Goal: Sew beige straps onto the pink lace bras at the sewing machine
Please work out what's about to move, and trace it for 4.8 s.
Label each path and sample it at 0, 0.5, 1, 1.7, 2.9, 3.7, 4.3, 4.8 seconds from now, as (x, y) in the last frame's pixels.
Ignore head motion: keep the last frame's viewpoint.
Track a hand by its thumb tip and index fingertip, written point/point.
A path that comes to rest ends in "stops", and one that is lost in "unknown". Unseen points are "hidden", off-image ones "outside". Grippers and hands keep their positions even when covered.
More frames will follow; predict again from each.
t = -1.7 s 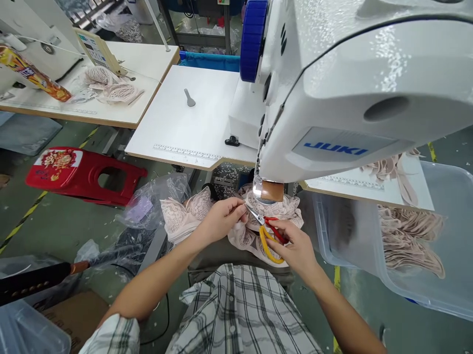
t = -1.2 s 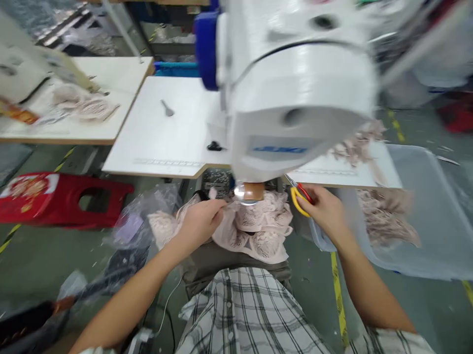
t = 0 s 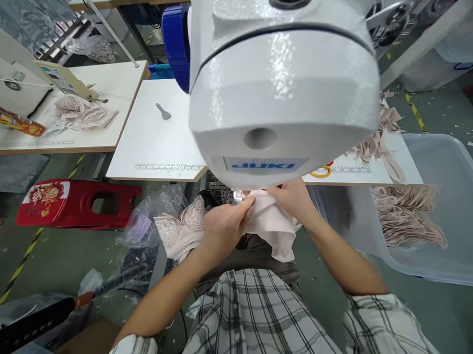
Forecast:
pink lace bra: (269, 220) (268, 213) (269, 214) (267, 213) (256, 230) (274, 261) (280, 278) (283, 255)
left hand: (249, 207)/(252, 200) (247, 199)/(248, 195) (245, 200)/(244, 201) (244, 204)/(245, 201) (242, 228)/(242, 214) (261, 295)/(249, 315) (291, 277)/(273, 275) (280, 254)/(265, 260)

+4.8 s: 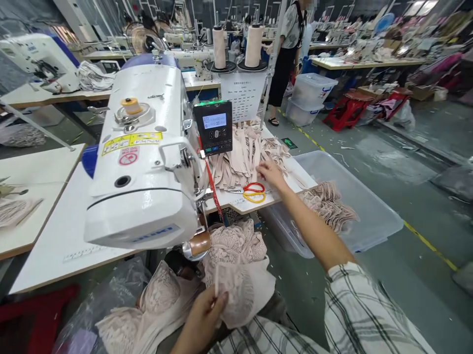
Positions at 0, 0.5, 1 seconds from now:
pink lace bra: (240, 290) (233, 315) (212, 320)
beige strap: (258, 162) (244, 262) (227, 257)
left hand: (234, 291)/(229, 305) (228, 294)/(221, 302) (212, 286)/(203, 307)
right hand: (254, 171)/(257, 172) (228, 291)/(229, 290) (225, 252)/(226, 255)

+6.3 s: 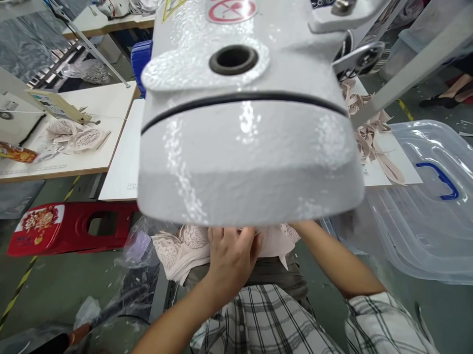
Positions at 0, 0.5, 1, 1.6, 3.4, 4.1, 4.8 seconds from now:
pink lace bra: (273, 241) (255, 238) (249, 239) (256, 235) (239, 262) (252, 251) (215, 246)
beige strap: hidden hidden hidden (261, 211) (221, 262) hidden hidden
left hand: (255, 231)/(255, 211) (229, 218)/(229, 206) (230, 217)/(225, 219) (236, 220)/(224, 214) (234, 239)/(231, 245) (243, 254)/(243, 254) (232, 269)/(232, 277)

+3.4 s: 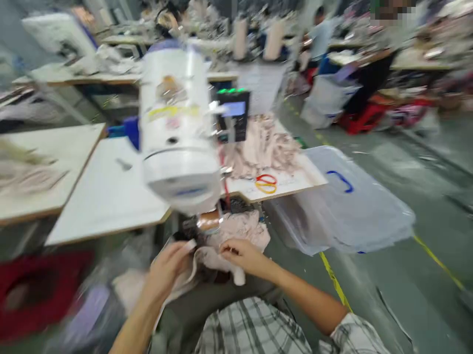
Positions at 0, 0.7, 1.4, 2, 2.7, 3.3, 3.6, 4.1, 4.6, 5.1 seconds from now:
pink lace bra: (209, 261) (221, 254) (188, 255) (190, 257) (197, 255) (199, 250) (204, 247) (208, 247) stops
beige strap: (194, 264) hidden hidden hidden hidden (229, 246) (229, 250) (229, 250) (232, 258) hidden
left hand: (203, 239)/(202, 248) (215, 257)/(215, 259) (205, 269)/(206, 279) (199, 251)/(205, 261) (210, 262)/(212, 263) (209, 255)/(211, 257) (213, 256)/(215, 258) (217, 254)/(219, 260) (222, 246)/(218, 253) (164, 261)/(192, 233)
right hand: (221, 250)/(219, 252) (221, 236)/(230, 240) (205, 276)/(208, 270) (213, 258)/(210, 262) (214, 261)/(214, 266) (222, 248)/(219, 250) (222, 252)/(225, 249) (224, 253)/(222, 250) (220, 250)/(223, 253) (218, 239)/(217, 241)

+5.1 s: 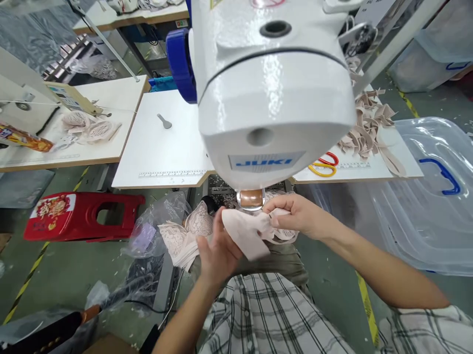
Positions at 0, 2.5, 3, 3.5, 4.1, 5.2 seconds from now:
pink lace bra: (250, 231) (232, 209) (229, 220) (233, 212) (244, 207) (252, 225)
left hand: (203, 233)/(230, 207) (250, 213)/(248, 201) (250, 215)/(245, 204) (249, 215)/(246, 198) (257, 219)/(233, 188) (250, 224)/(249, 240)

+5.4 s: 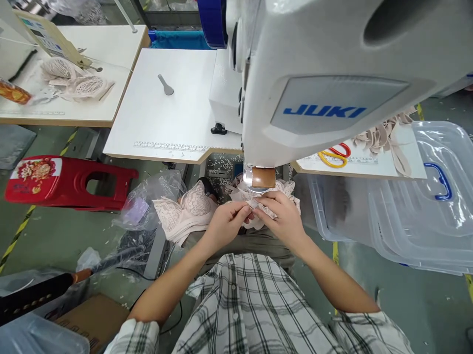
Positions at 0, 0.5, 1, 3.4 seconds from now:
red and yellow scissors: (334, 154) (334, 154) (318, 203) (353, 145)
pink lace bra: (251, 207) (257, 206) (256, 208) (284, 210)
left hand: (250, 206)/(251, 220) (245, 198)/(236, 213) (245, 199)/(241, 211) unknown
right hand: (256, 208)/(250, 202) (308, 172)/(296, 168) (316, 206)/(316, 199) (294, 191)/(297, 198)

